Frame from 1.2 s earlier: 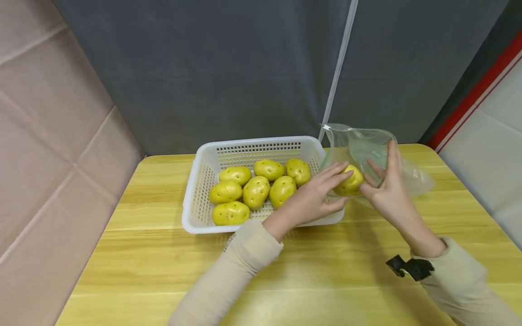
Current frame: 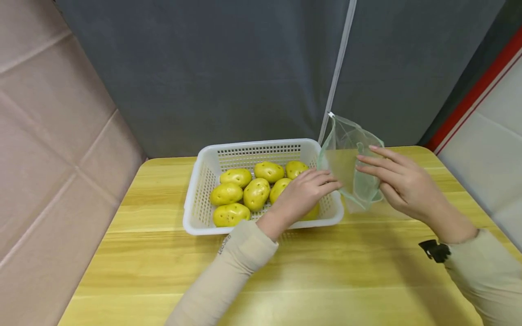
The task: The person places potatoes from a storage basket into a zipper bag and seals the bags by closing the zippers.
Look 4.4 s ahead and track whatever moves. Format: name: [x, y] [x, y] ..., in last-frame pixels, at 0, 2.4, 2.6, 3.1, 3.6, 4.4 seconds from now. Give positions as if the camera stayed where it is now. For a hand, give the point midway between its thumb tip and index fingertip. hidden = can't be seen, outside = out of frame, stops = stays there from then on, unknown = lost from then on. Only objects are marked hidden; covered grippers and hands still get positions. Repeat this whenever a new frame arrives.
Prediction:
left hand: [335, 188] [314, 207] [315, 210] [312, 212] [311, 210] [309, 208]
right hand: [371, 171] [371, 183] stops

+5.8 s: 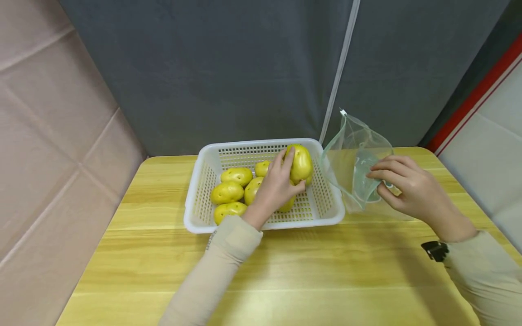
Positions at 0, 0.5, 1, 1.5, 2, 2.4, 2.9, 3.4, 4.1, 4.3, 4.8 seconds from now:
yellow potato: [299, 164] [299, 155] [305, 158] [310, 156] [327, 158] [336, 163] [339, 165] [345, 167] hidden hidden hidden
left hand: [299, 164] [299, 157] [305, 162] [310, 160] [328, 163] [337, 169] [341, 171] [346, 173] [325, 173] [312, 175] unknown

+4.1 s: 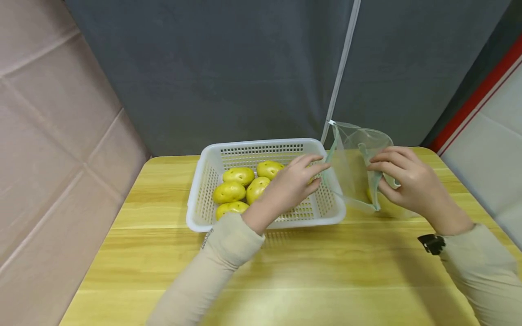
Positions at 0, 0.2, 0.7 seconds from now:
left hand: [325, 172] [313, 175] unknown

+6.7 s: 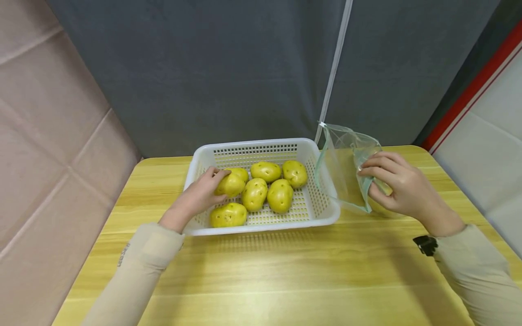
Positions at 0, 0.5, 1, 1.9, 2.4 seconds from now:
yellow potato: [229, 185] [235, 179] [240, 174] [265, 168] [284, 166]
left hand: [227, 185] [233, 180] [238, 174] [264, 167] [281, 167]

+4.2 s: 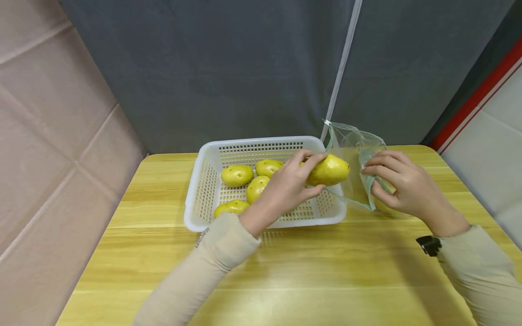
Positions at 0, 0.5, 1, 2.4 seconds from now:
yellow potato: [328, 170] [339, 172] [342, 172] [361, 190]
left hand: [326, 170] [337, 174] [339, 173] [319, 166]
right hand: [370, 177] [370, 177] [373, 176] [384, 172]

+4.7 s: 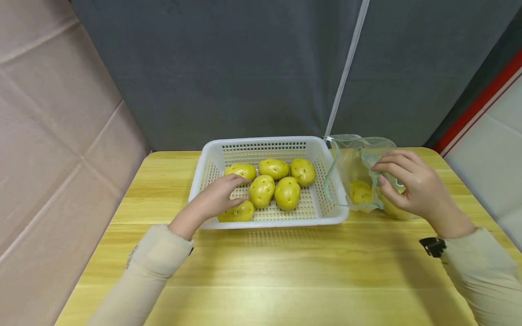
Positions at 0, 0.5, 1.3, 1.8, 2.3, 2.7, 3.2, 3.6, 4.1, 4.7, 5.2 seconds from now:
yellow potato: [236, 211] [236, 211] [236, 211] [236, 211] [237, 211] [237, 210] [237, 210] [236, 209] [240, 201] [255, 190] [270, 183]
left hand: [247, 192] [239, 199] [234, 205] [236, 208] [236, 210] [237, 209] [238, 209] [237, 209] [241, 202] [255, 193] [272, 185]

